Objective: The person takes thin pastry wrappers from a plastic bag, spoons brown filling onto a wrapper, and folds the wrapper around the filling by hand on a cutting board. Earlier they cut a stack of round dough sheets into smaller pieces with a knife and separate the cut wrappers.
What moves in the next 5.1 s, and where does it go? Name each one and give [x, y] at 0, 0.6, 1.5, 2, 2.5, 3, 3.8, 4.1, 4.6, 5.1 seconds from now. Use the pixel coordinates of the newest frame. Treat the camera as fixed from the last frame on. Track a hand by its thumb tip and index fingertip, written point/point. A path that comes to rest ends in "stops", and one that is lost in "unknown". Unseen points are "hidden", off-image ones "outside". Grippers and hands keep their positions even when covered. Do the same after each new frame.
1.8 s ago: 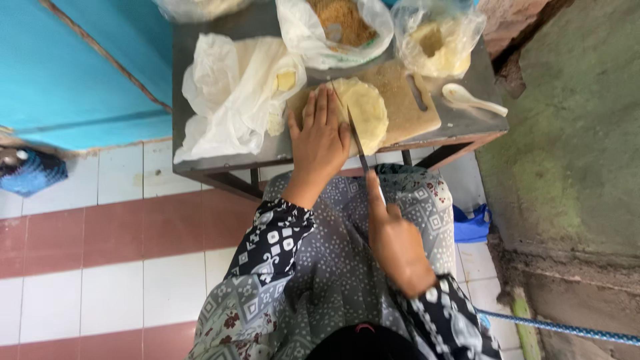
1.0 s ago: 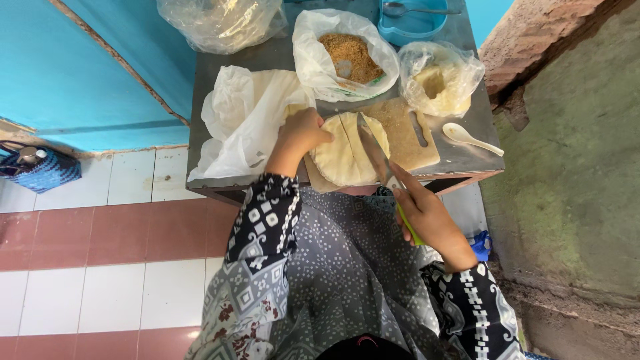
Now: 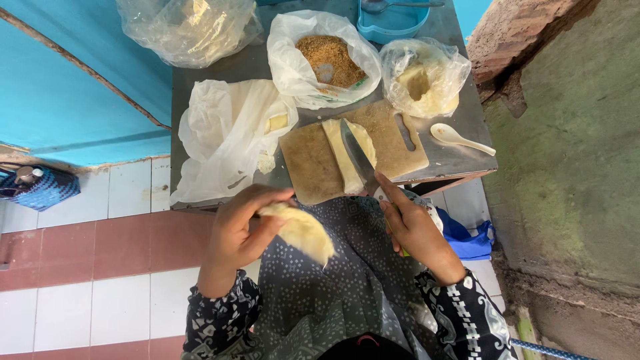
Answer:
knife with green handle: [370, 183] [420, 172] [401, 124] [407, 124] [406, 116] [406, 116] [406, 116] [406, 116] [399, 112] [383, 155]
stack of pale dough sheets: [300, 230] [314, 161] [313, 179] [313, 179] [313, 179] [323, 157] [325, 163] [346, 161] [349, 154] [342, 154]
left hand: [283, 219]/[287, 191] [304, 147]/[298, 127] [352, 141]/[359, 133] [355, 143]/[363, 138] [349, 152]/[354, 133] [321, 171]/[321, 170] [320, 160]/[303, 140] [336, 157]/[324, 145] [331, 146]/[317, 138] [314, 151]/[304, 138]
right hand: [382, 208]/[377, 175] [429, 201]/[434, 166] [401, 155]/[423, 113] [409, 148]/[428, 115] [375, 153]/[379, 135] [323, 132]/[312, 102] [321, 142]/[295, 99] [357, 142]/[357, 82] [410, 144]/[408, 101] [398, 190]/[399, 165]

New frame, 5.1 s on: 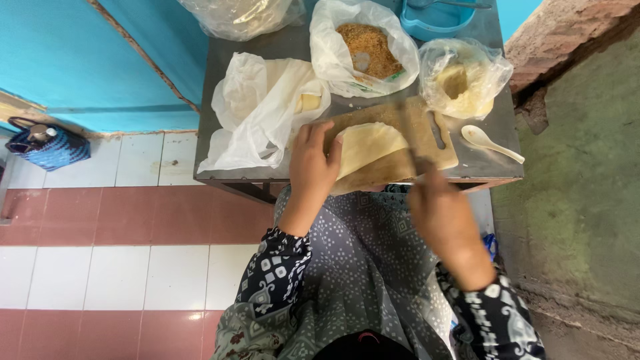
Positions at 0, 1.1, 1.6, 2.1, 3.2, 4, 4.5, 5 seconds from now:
knife with green handle: [413, 148] [359, 141] [361, 145] [369, 162] [417, 96] [432, 122] stops
stack of pale dough sheets: [365, 146] [375, 136] [378, 133] [380, 134] [366, 146] [370, 148] [357, 130] [313, 58]
left hand: [337, 140]/[329, 125] [360, 155]/[347, 128] [359, 153]/[348, 127] [361, 150]/[350, 125] [351, 152]/[340, 138] [364, 162]/[351, 145] [235, 159]/[240, 150] [287, 99]/[277, 75]
right hand: [416, 188]/[420, 164] [370, 173]/[377, 170] [368, 180]/[375, 171] [372, 183]/[381, 174] [428, 137]/[446, 92] [378, 157]/[383, 112] [380, 138]/[365, 87] [318, 60]/[308, 28]

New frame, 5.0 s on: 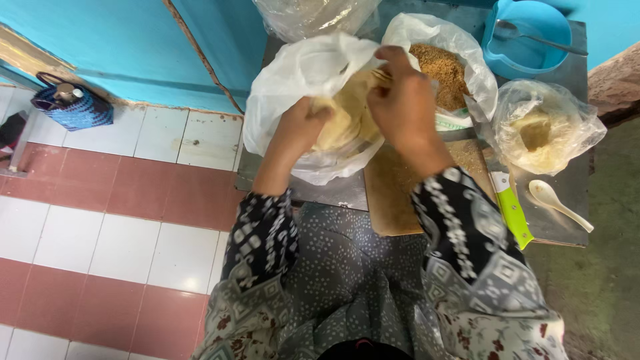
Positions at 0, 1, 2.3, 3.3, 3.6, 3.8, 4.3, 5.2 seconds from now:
stack of pale dough sheets: [378, 80] [331, 115] [332, 122] [337, 115] stops
white plastic bag of wrappers: [315, 108] [316, 126] stops
thin triangular pastry wrapper: hidden hidden [307, 135] [392, 172] [393, 176] [396, 180] [373, 178] [413, 186]
left hand: [334, 111]/[327, 83] [303, 177]/[308, 169] [283, 137]/[283, 135] [369, 183]/[372, 160] [387, 195]/[389, 178] [389, 204]/[389, 181] [365, 174]/[370, 179] [384, 175]/[388, 163]
right hand: [380, 80]/[377, 45] [349, 131]/[335, 88] [353, 106]/[369, 57] [401, 182]/[430, 149] [403, 196]/[440, 156] [404, 192]/[443, 154] [400, 172]/[432, 143] [503, 166]/[516, 136]

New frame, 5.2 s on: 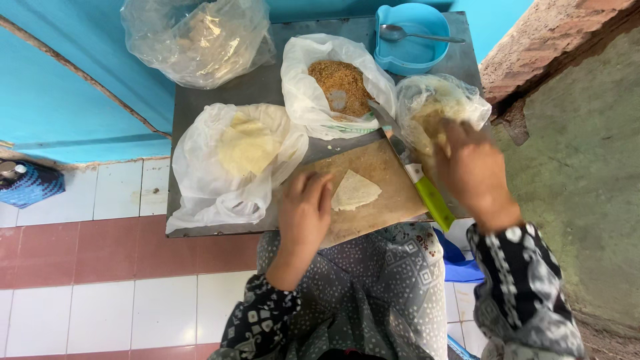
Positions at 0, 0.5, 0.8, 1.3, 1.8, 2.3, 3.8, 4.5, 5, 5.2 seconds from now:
knife with green handle: [411, 166] [482, 165] [480, 99] [481, 135] stops
white plastic spoon: [472, 184] [472, 184] [472, 184] [472, 184] [472, 184] [472, 184] [472, 184] [477, 178] [406, 126] [368, 92]
thin triangular pastry wrapper: [354, 191] [355, 192] [358, 193] [366, 207] [361, 207] [353, 212] [362, 173] [367, 194] [370, 197] [373, 197]
left hand: [325, 187]/[325, 176] [340, 195]/[335, 180] [343, 194]/[341, 188] [361, 192]/[360, 166] [355, 204]/[353, 183] [340, 203]/[337, 191] [349, 165]/[351, 166] [350, 201]/[347, 196] [354, 201]/[349, 203] [356, 200]/[356, 200]
right hand: [433, 153]/[436, 123] [477, 203]/[543, 165] [479, 120]/[522, 76] [439, 150]/[429, 129] [481, 139]/[456, 127] [403, 208]/[378, 190] [385, 186]/[392, 176] [490, 181]/[527, 148] [432, 140]/[440, 86] [399, 99]/[382, 42]

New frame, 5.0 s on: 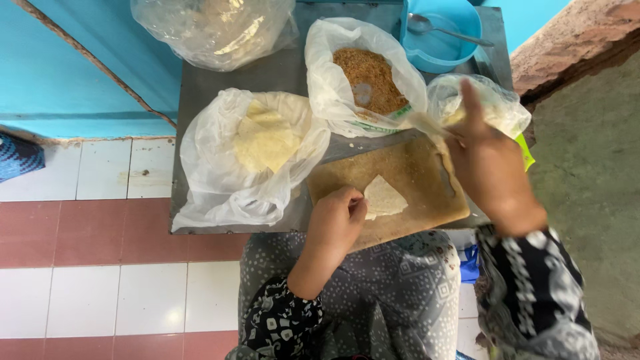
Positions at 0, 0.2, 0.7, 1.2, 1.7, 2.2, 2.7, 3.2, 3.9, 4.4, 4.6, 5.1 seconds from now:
white plastic spoon: [435, 128] [394, 88] [399, 84] [411, 181] [392, 206] [443, 189] [450, 190] stops
thin triangular pastry wrapper: [382, 198] [387, 198] [390, 197] [380, 195] [377, 190] [380, 191] [376, 188] [372, 186] [369, 180] stops
left hand: [366, 200]/[359, 202] [369, 201]/[368, 201] [370, 204]/[368, 199] [359, 203]/[355, 196] [359, 197]/[358, 192] [370, 200]/[370, 194] [369, 207]/[370, 196] [368, 205]/[370, 193] [366, 207]/[369, 196] [365, 191]/[361, 187] [361, 201]/[362, 193] [363, 184]/[355, 182]
right hand: [453, 143]/[470, 87] [420, 96]/[410, 33] [417, 92]/[432, 40] [430, 191]/[459, 141] [419, 229]/[407, 194] [441, 200]/[472, 165] [400, 196]/[431, 154] [381, 197]/[394, 156] [375, 190]/[409, 146] [375, 190]/[407, 143] [378, 190]/[393, 153] [374, 188]/[386, 148]

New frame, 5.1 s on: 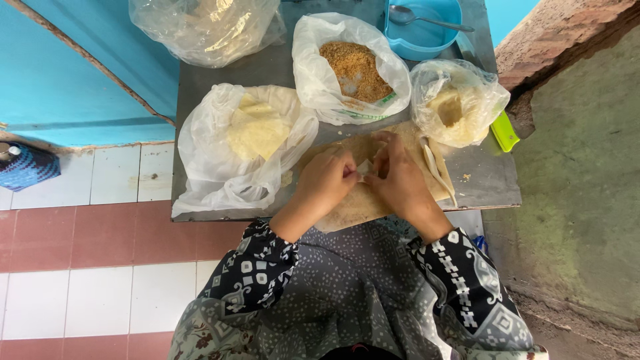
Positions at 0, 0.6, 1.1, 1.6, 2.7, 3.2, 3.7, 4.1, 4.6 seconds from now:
thin triangular pastry wrapper: hidden hidden hidden hidden hidden [259, 148] [351, 148] [372, 187] [376, 187]
left hand: [359, 174]/[351, 172] [349, 191]/[350, 178] [360, 197]/[351, 164] [359, 191]/[350, 148] [226, 159]/[234, 153] [249, 150]/[244, 134] [334, 160]/[338, 148] [361, 218]/[364, 198] [366, 226]/[368, 205]
right hand: [369, 177]/[379, 137] [375, 183]/[372, 156] [371, 191]/[366, 161] [376, 177]/[377, 144] unknown

